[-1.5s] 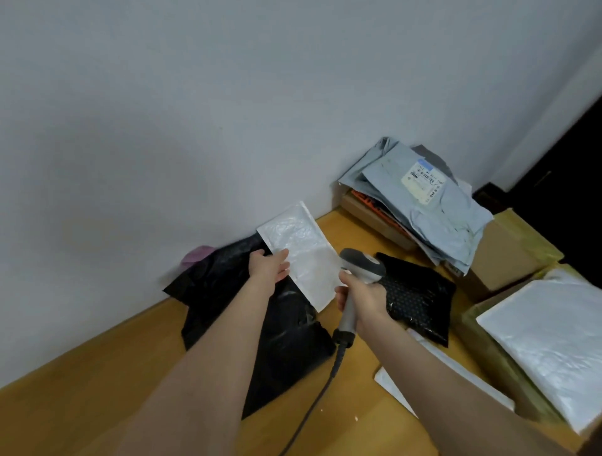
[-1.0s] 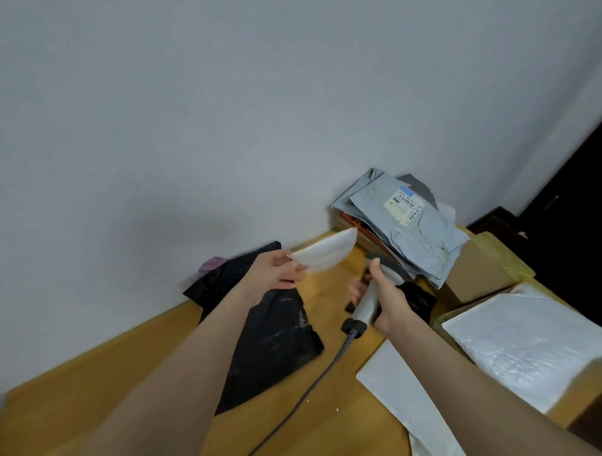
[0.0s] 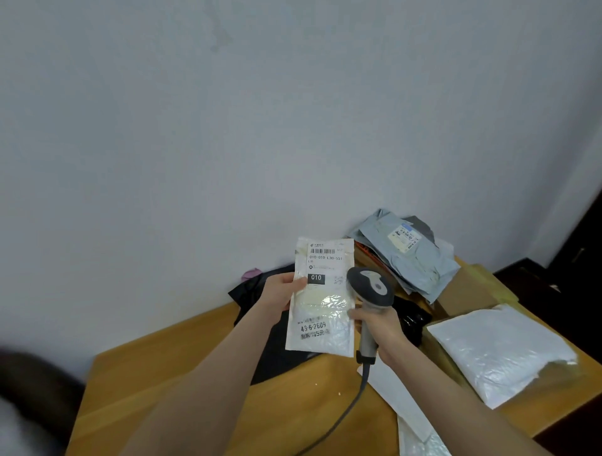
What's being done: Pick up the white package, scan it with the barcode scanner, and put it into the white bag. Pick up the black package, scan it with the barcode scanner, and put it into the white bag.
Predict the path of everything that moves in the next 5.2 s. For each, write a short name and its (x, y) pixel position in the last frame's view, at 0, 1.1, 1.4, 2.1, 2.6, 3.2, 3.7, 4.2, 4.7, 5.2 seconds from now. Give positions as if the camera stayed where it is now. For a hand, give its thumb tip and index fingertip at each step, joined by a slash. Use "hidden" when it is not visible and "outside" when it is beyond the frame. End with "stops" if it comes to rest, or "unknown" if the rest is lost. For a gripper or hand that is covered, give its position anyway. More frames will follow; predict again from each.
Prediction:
gray corded barcode scanner: (371, 298) (332, 323) (323, 332) (159, 333) outside outside outside (281, 334) (321, 312) (305, 317)
small white mailer with 010 label: (323, 296) (298, 322) (286, 327) (170, 343) outside outside stops
left hand: (306, 283)/(310, 280) (282, 317)/(283, 316) (268, 325)/(268, 323) (112, 364)/(116, 355) outside outside outside (215, 337)/(216, 314) (263, 324)/(236, 318) (265, 327)/(242, 307)
right hand: (350, 316)/(356, 314) (314, 339)/(313, 348) (305, 352)/(305, 361) (134, 356)/(133, 366) outside outside outside (262, 337)/(264, 342) (306, 317)/(306, 321) (288, 316)/(300, 316)

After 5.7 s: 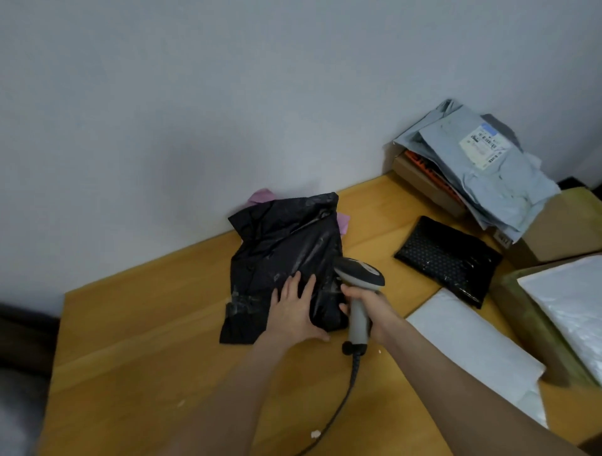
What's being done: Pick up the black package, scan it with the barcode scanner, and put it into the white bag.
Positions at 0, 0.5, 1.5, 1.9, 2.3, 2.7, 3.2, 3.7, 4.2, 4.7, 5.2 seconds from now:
gray corded barcode scanner: (358, 284) (382, 262) (329, 295) (333, 290) (310, 373) outside outside outside outside outside hidden
large black plastic package: (284, 268) (281, 245) (299, 311) (286, 294) (272, 306) (254, 361) (209, 395) (168, 416) (158, 442) (161, 447) outside
left hand: (328, 333)/(310, 273) (242, 240)/(244, 232) (270, 279)/(248, 263) (244, 276)/(239, 275) (203, 321)/(199, 310) (153, 409)/(157, 384) (90, 449)/(102, 416) outside/(53, 438) outside outside unknown
right hand: (338, 287)/(339, 287) (349, 266)/(351, 265) (304, 301)/(312, 300) (309, 294)/(308, 302) (276, 386)/(274, 413) outside outside outside outside outside unknown

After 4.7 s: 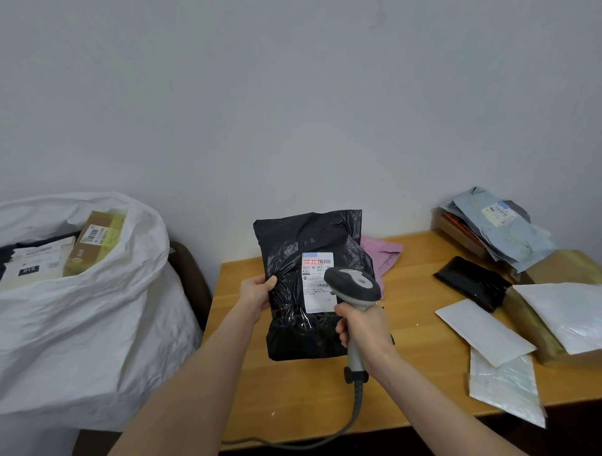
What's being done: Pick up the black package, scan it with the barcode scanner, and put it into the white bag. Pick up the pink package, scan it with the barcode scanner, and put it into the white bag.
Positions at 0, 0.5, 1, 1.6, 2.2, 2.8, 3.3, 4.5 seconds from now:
gray corded barcode scanner: (355, 297) (240, 222) (74, 194) (111, 212) (327, 235) (408, 271) (420, 262) (390, 277)
large black plastic package: (314, 284) (220, 240) outside (68, 261) (31, 254) stops
pink plastic package: (379, 256) (379, 256) (379, 256) (379, 256) (379, 256) (361, 289) (366, 279) (358, 349)
left hand: (275, 279)/(274, 277) (159, 230)/(163, 234) outside (16, 229)/(7, 211) (270, 223)/(273, 209) (358, 293)/(354, 270) (360, 253)/(358, 256) (348, 276)/(340, 272)
right hand: (336, 313)/(337, 321) (221, 236)/(222, 243) (59, 210)/(62, 213) (96, 222)/(102, 224) (313, 241)/(312, 243) (395, 274)/(394, 277) (404, 264)/(403, 266) (376, 278)/(381, 277)

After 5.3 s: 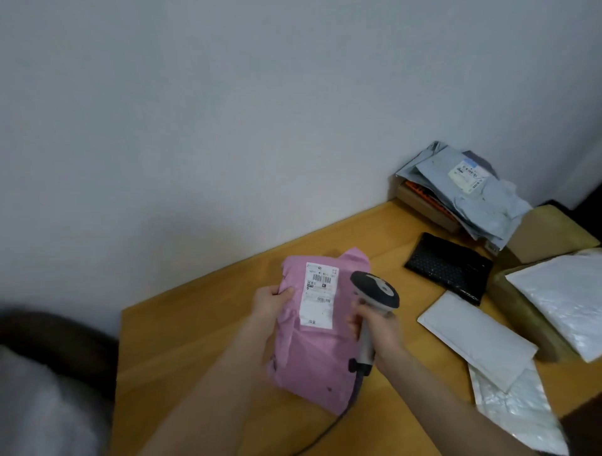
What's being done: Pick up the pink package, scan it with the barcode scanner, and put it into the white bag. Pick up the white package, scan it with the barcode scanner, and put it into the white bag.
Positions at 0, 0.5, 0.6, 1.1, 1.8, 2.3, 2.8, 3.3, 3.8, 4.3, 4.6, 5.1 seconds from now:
gray corded barcode scanner: (373, 301) (369, 392) (372, 412) (369, 432) (193, 352) outside outside outside (115, 441) (598, 449) outside outside
pink plastic package: (320, 329) (310, 349) (311, 354) (305, 362) (153, 351) outside outside outside outside hidden hidden hidden
flat cardboard box with yellow tape: (529, 318) (529, 318) (529, 318) (529, 318) (529, 318) (529, 318) (529, 318) (529, 318) (529, 318) (529, 318) (529, 318) (554, 333)
left hand: (295, 291)/(293, 297) (259, 328)/(258, 338) (258, 334)/(258, 344) (250, 343)/(251, 344) (26, 350)/(45, 339) unknown
right hand: (352, 312)/(352, 315) (342, 414)/(346, 438) (346, 438)/outside outside (165, 395)/(161, 411) outside outside outside outside/(86, 455) (541, 439)/(548, 448) outside outside

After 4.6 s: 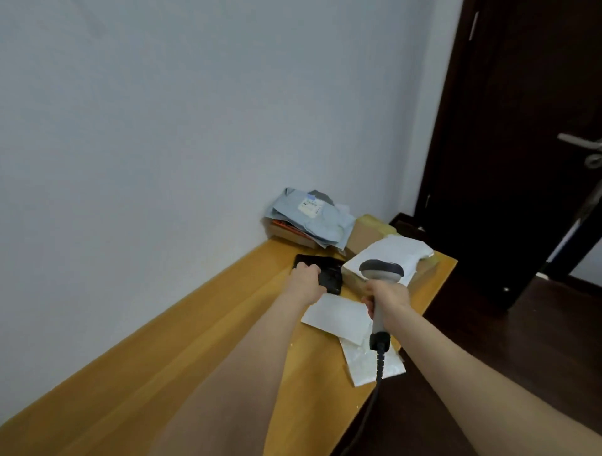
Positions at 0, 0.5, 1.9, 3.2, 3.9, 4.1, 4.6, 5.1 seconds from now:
gray corded barcode scanner: (381, 280) (434, 251) (298, 266) (295, 221) (285, 247) (285, 249) (267, 255) (85, 307)
puffy white padded package: (393, 256) (387, 265) (251, 294) (255, 251) (241, 268) (238, 271) (219, 282) (34, 363)
flat cardboard box with yellow tape: (400, 275) (384, 291) (271, 314) (266, 291) stops
left hand: (325, 286)/(317, 270) (393, 277)/(376, 255) (257, 297)/(223, 290) (241, 259)/(238, 259) (227, 282)/(219, 285) (224, 286)/(216, 289) (204, 303)/(196, 307) outside
right hand: (365, 288)/(369, 291) (418, 258)/(423, 262) (287, 273)/(291, 273) (282, 232)/(283, 230) (277, 264)/(279, 266) (277, 267)/(279, 269) (260, 275)/(261, 274) (67, 344)/(71, 349)

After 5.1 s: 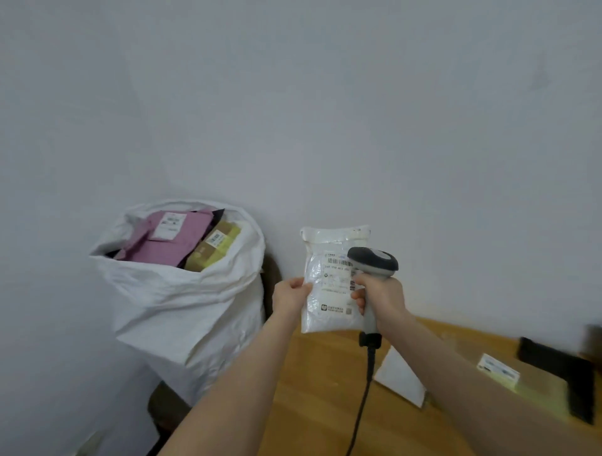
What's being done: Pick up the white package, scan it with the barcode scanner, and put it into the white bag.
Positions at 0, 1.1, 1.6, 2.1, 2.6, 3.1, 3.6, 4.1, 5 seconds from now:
gray corded barcode scanner: (373, 272) (217, 220) (254, 243) (388, 353) (441, 376) (439, 356) (437, 363) (424, 366) (436, 337)
puffy white padded package: (334, 278) (163, 227) (154, 232) hidden hidden hidden hidden hidden hidden
flat white bubble envelope: (400, 376) (400, 376) (400, 376) (400, 376) (400, 376) (392, 354) (388, 352) (386, 352) (408, 317)
left hand: (310, 288)/(307, 285) (140, 222)/(138, 212) (231, 220)/(237, 206) (346, 314)/(356, 297) (396, 383)/(401, 359) (408, 377)/(391, 348) (380, 353)/(379, 355) (403, 380)/(389, 340) (386, 315)/(387, 317)
right hand: (353, 284)/(352, 287) (205, 228)/(205, 229) (242, 245)/(244, 247) (371, 349)/(368, 352) (420, 375)/(423, 379) (419, 350)/(429, 351) (417, 358)/(423, 361) (405, 365)/(408, 367) (408, 328)/(423, 334)

